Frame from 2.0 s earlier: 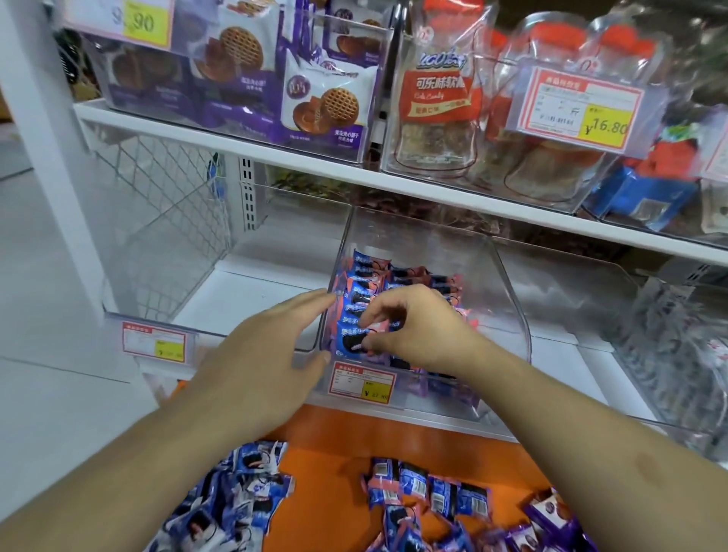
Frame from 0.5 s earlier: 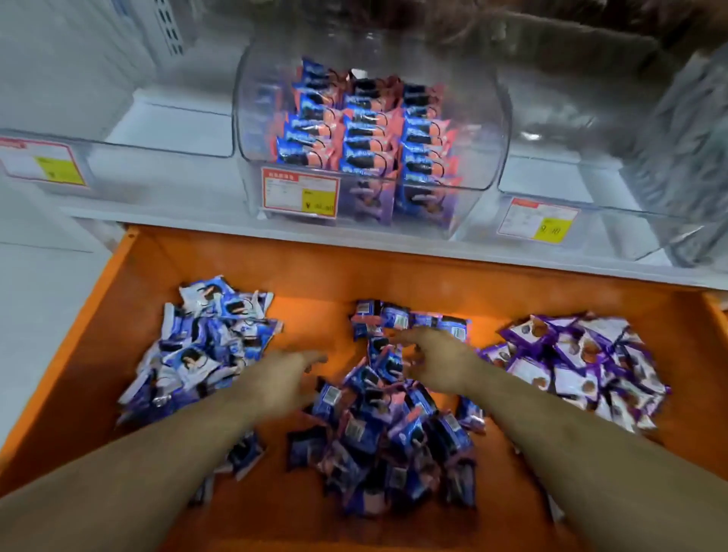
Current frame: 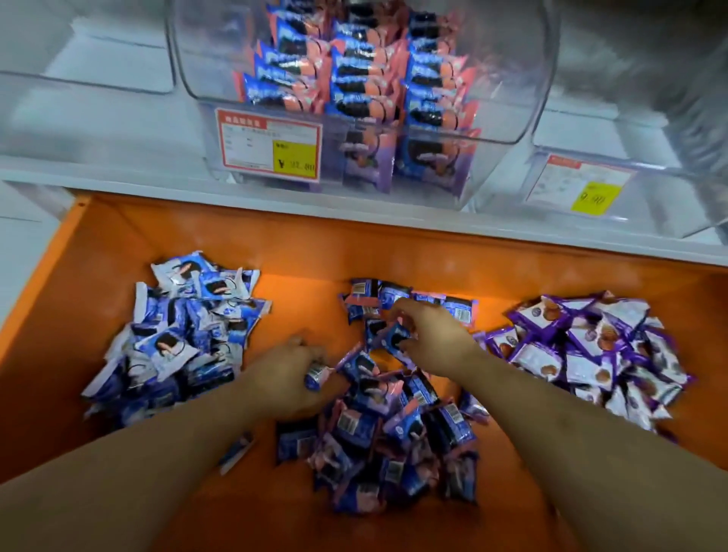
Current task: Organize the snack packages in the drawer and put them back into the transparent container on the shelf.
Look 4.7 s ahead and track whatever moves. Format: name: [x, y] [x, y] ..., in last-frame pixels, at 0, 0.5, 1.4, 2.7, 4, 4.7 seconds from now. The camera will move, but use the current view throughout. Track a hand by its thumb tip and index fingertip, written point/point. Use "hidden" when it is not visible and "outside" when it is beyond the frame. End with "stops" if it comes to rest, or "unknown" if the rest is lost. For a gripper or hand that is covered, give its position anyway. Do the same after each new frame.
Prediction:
blue and pink cookie packet: [318, 376] [348, 273] [467, 44] [469, 126] hidden hidden
blue and pink cookie packet: [396, 339] [462, 268] [632, 83] [598, 94] [354, 112] [361, 108]
left hand: [326, 394]/[330, 362] [344, 381]/[342, 356] [462, 55]/[455, 21] [447, 119]/[456, 129] [235, 109]/[269, 29] [326, 292]/[339, 250]
right hand: [406, 344]/[393, 319] [474, 280]/[477, 235] [641, 71]/[697, 24] [609, 79]/[659, 40] [363, 128]/[348, 111] [393, 84]/[362, 45]

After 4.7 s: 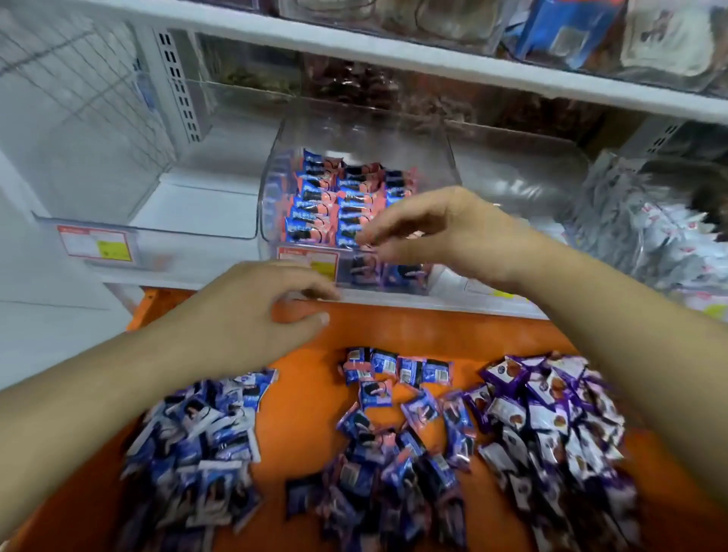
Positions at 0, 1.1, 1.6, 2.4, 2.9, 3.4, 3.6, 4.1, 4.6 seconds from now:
blue and pink cookie packet: hidden [360, 430] [340, 351] [285, 238] [216, 213] [226, 223] [227, 225] [231, 226] [234, 227]
blue and pink cookie packet: [420, 409] [424, 406] [418, 338] [424, 268] [297, 224] [286, 232] [289, 235] stops
left hand: [343, 358]/[350, 331] [353, 432]/[352, 426] [335, 376]/[343, 353] [266, 262]/[291, 214] [200, 226]/[208, 186] [203, 237]/[216, 198] [204, 240]/[217, 200] [209, 241]/[221, 201] [208, 244]/[222, 201]
right hand: [382, 255]/[367, 239] [426, 418]/[427, 402] [415, 343]/[404, 327] [428, 278]/[434, 256] [313, 238]/[312, 221] [306, 239]/[300, 234] [316, 246]/[308, 239] stops

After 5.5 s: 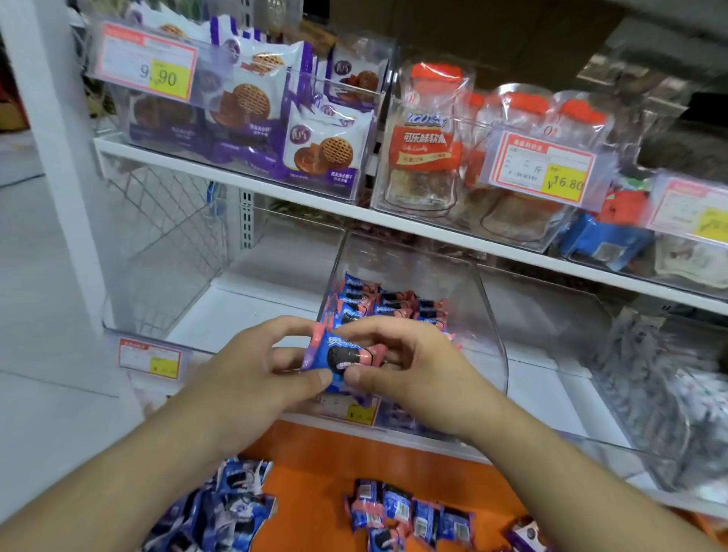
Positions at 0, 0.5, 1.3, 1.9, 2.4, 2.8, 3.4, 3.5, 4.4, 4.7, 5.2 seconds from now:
blue and pink cookie packet: [344, 361] [381, 282] [362, 270] stops
blue and pink cookie packet: hidden hidden hidden outside outside outside [466, 512] [477, 499] [350, 336] [342, 337] [373, 347]
blue and pink cookie packet: hidden hidden hidden hidden outside outside [519, 517] [524, 503] [404, 276] [395, 280] [398, 282]
right hand: [349, 376]/[337, 340] [389, 289]/[386, 277] [370, 276]/[372, 249] [422, 548]/[409, 518] outside outside [539, 535]/[549, 503] [546, 520]/[558, 496] [417, 276]/[413, 265] [400, 283]/[402, 275] [467, 325]/[465, 290]

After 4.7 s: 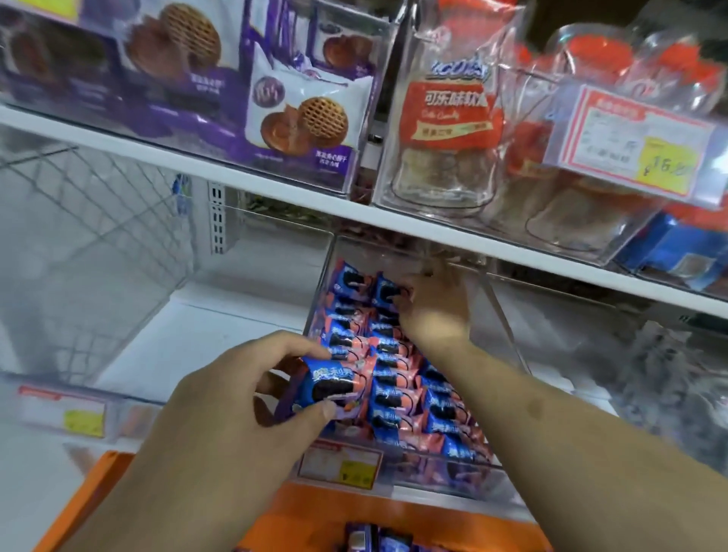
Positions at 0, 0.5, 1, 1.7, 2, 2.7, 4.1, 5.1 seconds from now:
blue and pink cookie packet: [330, 387] [376, 405] [456, 329] [445, 307] stops
blue and pink cookie packet: outside outside outside outside outside outside outside [353, 290]
blue and pink cookie packet: outside outside outside outside outside outside [386, 486] [290, 363]
left hand: [342, 416]/[335, 354] [372, 432]/[366, 369] [449, 338]/[441, 315] [440, 311]/[442, 281] [467, 336]/[466, 303] outside outside/[497, 546] [297, 375]/[286, 379]
right hand: [397, 297]/[399, 287] [486, 355]/[481, 309] [531, 420]/[529, 359] [550, 422]/[548, 356] [533, 416]/[535, 355] outside outside [363, 305]/[367, 291]

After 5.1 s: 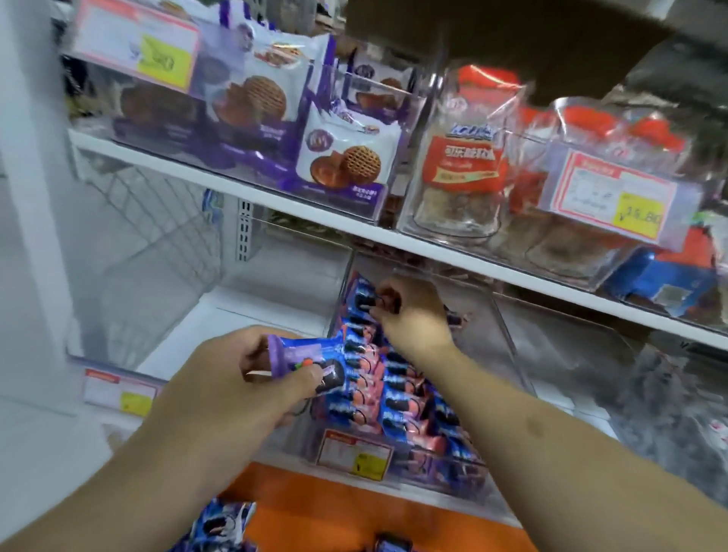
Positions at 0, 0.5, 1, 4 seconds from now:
blue and pink cookie packet: [309, 363] [320, 357] [386, 347] [421, 333]
left hand: [324, 370]/[316, 373] [319, 366]/[324, 352] [370, 365]/[371, 349] outside
right hand: [376, 315]/[380, 303] [389, 317]/[378, 299] [392, 363]/[403, 343] outside

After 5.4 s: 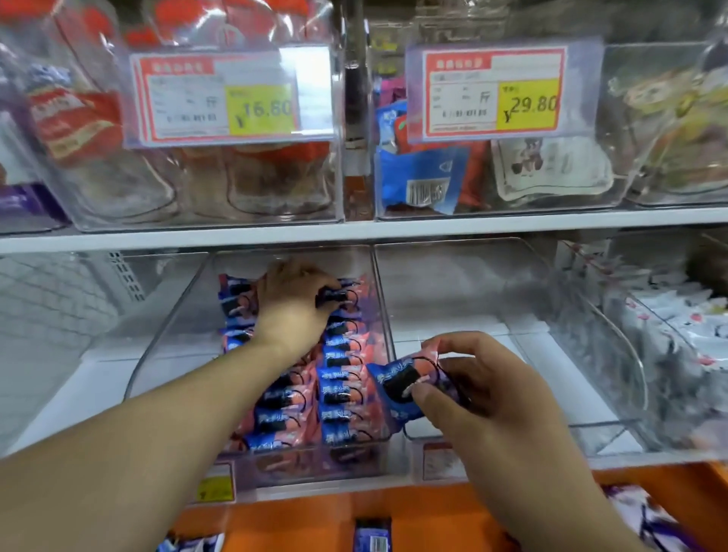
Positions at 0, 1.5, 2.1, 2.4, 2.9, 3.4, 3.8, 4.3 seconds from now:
blue and pink cookie packet: [409, 381] [344, 313] stops
left hand: [333, 303]/[332, 287] [345, 319]/[339, 296] outside/[355, 545] outside outside outside outside outside
right hand: [419, 391]/[424, 367] [397, 410]/[388, 338] [425, 473]/[395, 448] outside outside outside outside outside

